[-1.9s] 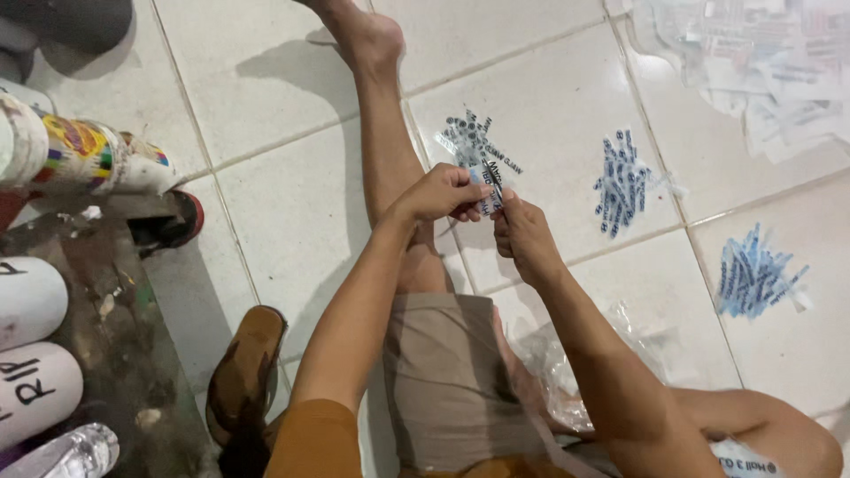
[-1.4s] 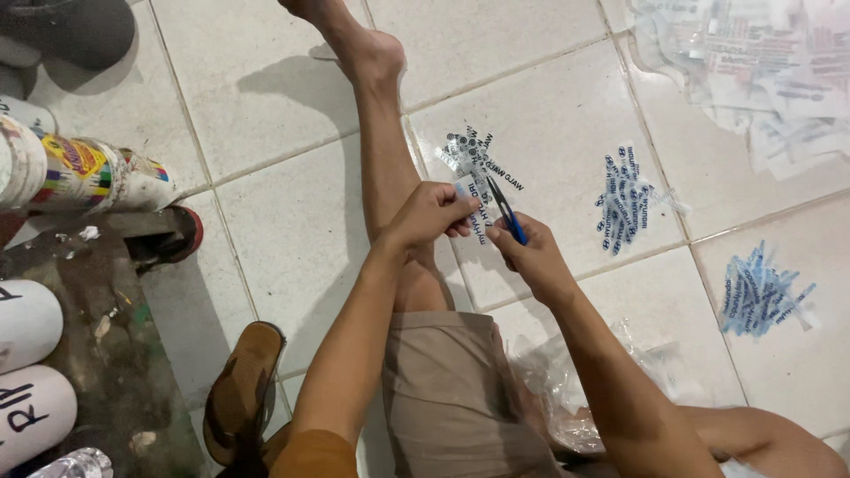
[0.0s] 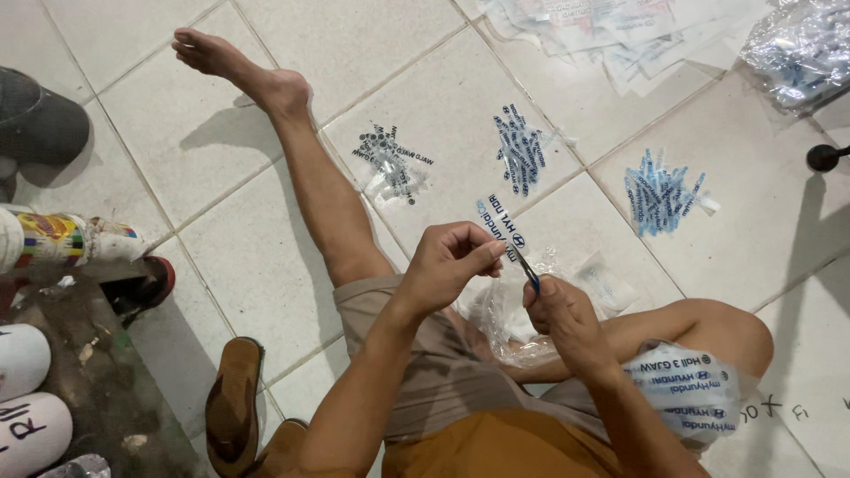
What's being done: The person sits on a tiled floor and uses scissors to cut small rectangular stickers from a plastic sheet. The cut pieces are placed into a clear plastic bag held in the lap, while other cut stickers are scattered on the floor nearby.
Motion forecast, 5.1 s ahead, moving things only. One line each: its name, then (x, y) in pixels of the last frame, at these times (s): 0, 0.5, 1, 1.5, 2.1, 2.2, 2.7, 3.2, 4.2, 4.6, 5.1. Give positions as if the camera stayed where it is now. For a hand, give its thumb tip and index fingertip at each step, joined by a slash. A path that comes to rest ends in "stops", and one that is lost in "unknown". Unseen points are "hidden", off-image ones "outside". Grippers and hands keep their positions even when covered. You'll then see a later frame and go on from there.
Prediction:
blue-handled thread snips: (527, 270) (529, 270) (533, 273) (534, 266) (535, 199) (533, 180) (520, 154) (694, 187) (836, 305) (780, 327) (622, 305)
clear Hyundai sticker sheet: (499, 226) (504, 230) (511, 242) (521, 243) (525, 189) (525, 176) (513, 151) (596, 177) hidden hidden hidden
clear Hyundai sticker sheet with wide margin: hidden hidden hidden hidden hidden hidden hidden hidden hidden (655, 268) (573, 319)
left hand: (502, 247)/(501, 251) (508, 253)/(507, 259) (519, 266)/(516, 271) (533, 275)/(531, 277) (532, 211)/(531, 214) (530, 196)/(529, 199) (518, 169)/(516, 172) (599, 186)/(587, 192) (590, 275)/(585, 260) (631, 248)/(635, 247) (555, 325)/(556, 284)
right hand: (550, 276)/(523, 300) (554, 278)/(525, 301) (555, 279)/(528, 305) (556, 270)/(530, 298) (547, 193)/(536, 224) (543, 178)/(535, 208) (527, 150)/(521, 171) (711, 181)/(671, 201) outside/(793, 314) (763, 326)/(729, 319) (597, 323)/(602, 330)

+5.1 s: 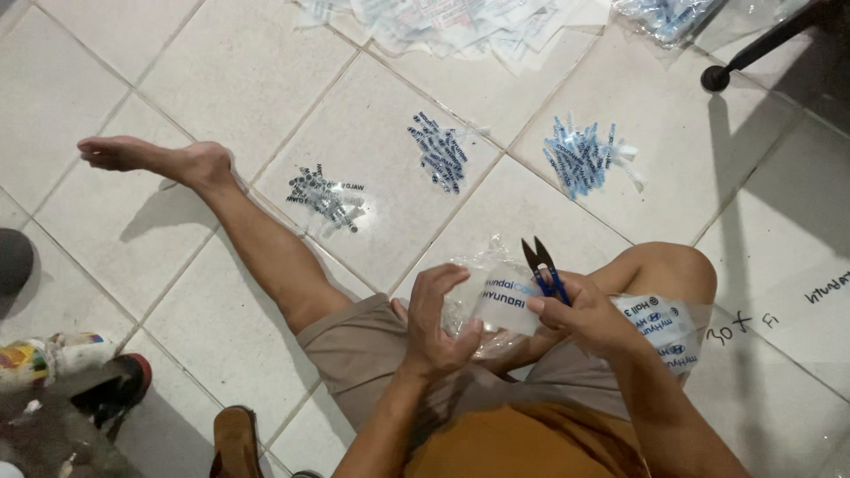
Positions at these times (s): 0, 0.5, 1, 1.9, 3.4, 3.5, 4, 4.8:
blue-handled thread snips: (546, 272) (524, 290) (538, 235) (521, 314) (514, 328) (515, 326) (502, 327) (496, 302)
clear Hyundai sticker sheet with wide margin: (506, 299) (500, 330) (490, 290) (474, 303) (486, 327) (487, 328) (471, 333) (442, 312)
left hand: (478, 312)/(469, 273) (451, 327)/(497, 299) (510, 300)/(504, 321) (491, 307)/(485, 334) (503, 335)/(496, 353) (503, 336)/(494, 356) (484, 345)/(477, 359) (463, 321)/(469, 314)
right hand: (528, 296)/(534, 301) (531, 325)/(563, 321) (557, 254)/(526, 265) (539, 312)/(526, 346) (527, 329)/(514, 357) (528, 328)/(516, 357) (513, 321)/(510, 357) (486, 323)/(487, 319)

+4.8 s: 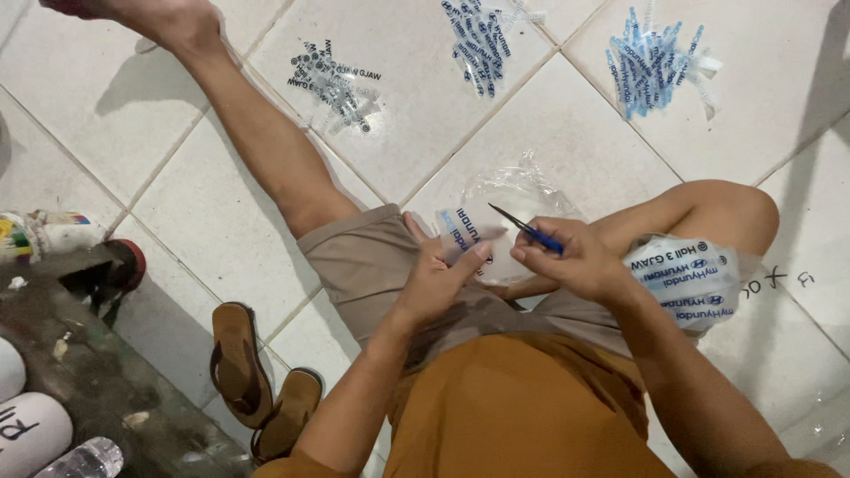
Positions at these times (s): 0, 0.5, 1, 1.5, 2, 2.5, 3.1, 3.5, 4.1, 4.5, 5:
blue-handled thread snips: (529, 231) (530, 222) (522, 273) (526, 264) (530, 264) (525, 261) (530, 282) (526, 286) (521, 282) (520, 273) (537, 264)
clear Hyundai sticker sheet with wide margin: (466, 235) (472, 239) (470, 225) (475, 234) (482, 242) (489, 254) (489, 259) (488, 265) (496, 275) (505, 278) (505, 274)
left hand: (491, 248)/(497, 241) (488, 256)/(488, 275) (488, 229)/(500, 247) (510, 242)/(507, 263) (512, 250)/(504, 267) (516, 268)/(506, 288) (511, 280)/(503, 289) (503, 290)/(498, 293) (513, 302)/(512, 304) (519, 308)/(519, 310) (523, 303)/(518, 304)
right hand: (513, 253)/(515, 249) (529, 237)/(529, 228) (539, 268)/(506, 290) (545, 264)/(513, 288) (548, 264)/(520, 292) (539, 258)/(520, 286) (546, 277)/(531, 310) (543, 281)/(532, 315) (536, 284)/(525, 319) (535, 275)/(530, 314) (523, 266)/(521, 285)

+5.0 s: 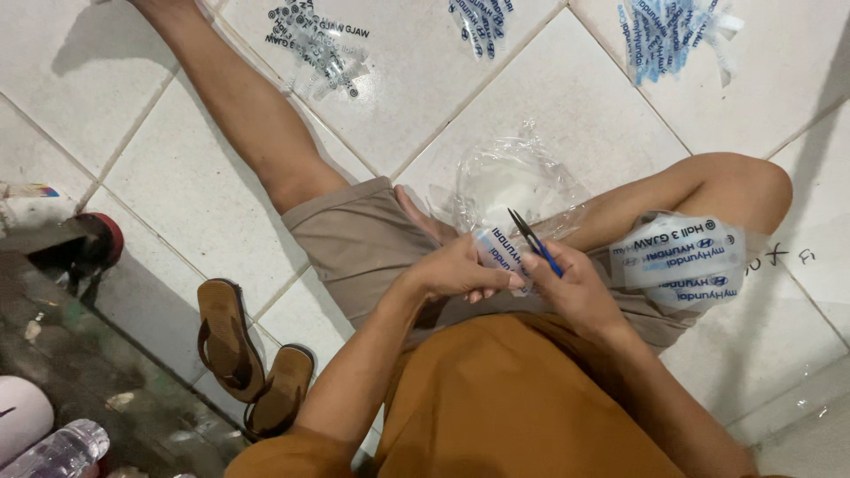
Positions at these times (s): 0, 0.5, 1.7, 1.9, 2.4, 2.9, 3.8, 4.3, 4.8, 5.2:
blue-handled thread snips: (537, 244) (549, 257) (527, 264) (528, 265) (523, 218) (499, 24) (557, 82) (551, 153) (553, 166) (553, 166)
clear Hyundai sticker sheet with wide margin: (502, 254) (495, 222) (499, 231) (504, 239) (504, 203) (484, 25) (490, 23) (516, 82) (521, 97) (530, 106)
left hand: (520, 285)/(514, 285) (501, 249)/(500, 250) (510, 257)/(508, 260) (514, 265)/(512, 266) (515, 233)/(514, 234) (494, 51)/(495, 55) (488, 55)/(492, 62) (513, 124)/(515, 131) (515, 142)/(511, 149) (528, 152)/(521, 163)
right hand: (522, 247)/(519, 267) (569, 256)/(542, 284) (546, 262)/(526, 294) (542, 258)/(524, 290) (515, 195)/(513, 232) (501, 7)/(496, 53) (581, 72)/(535, 109) (583, 151)/(539, 189) (583, 167)/(552, 210) (586, 168)/(552, 212)

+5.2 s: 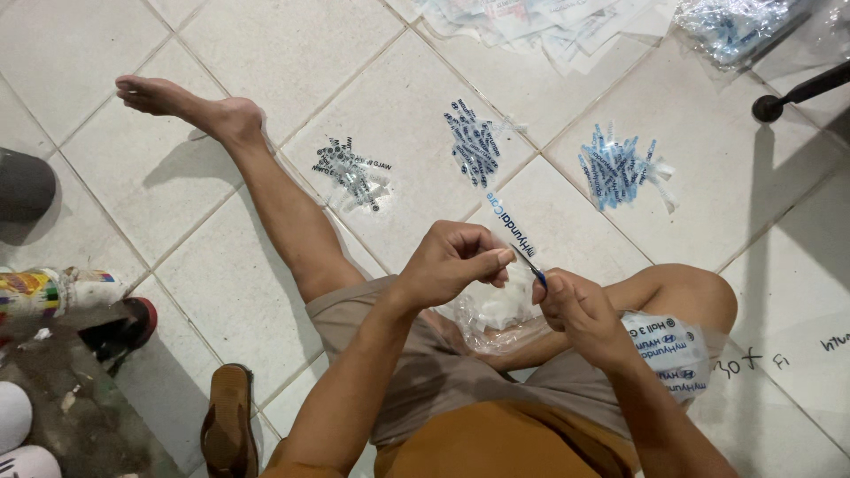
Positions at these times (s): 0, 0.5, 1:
blue-handled thread snips: (533, 270) (536, 269) (551, 260)
clear Hyundai sticker sheet with wide margin: (510, 227) (527, 241) (556, 240)
left hand: (510, 258)/(506, 265) (537, 286)/(535, 288) (559, 284)/(555, 286)
right hand: (557, 271)/(535, 306) (560, 275)/(536, 306) (574, 266)/(551, 301)

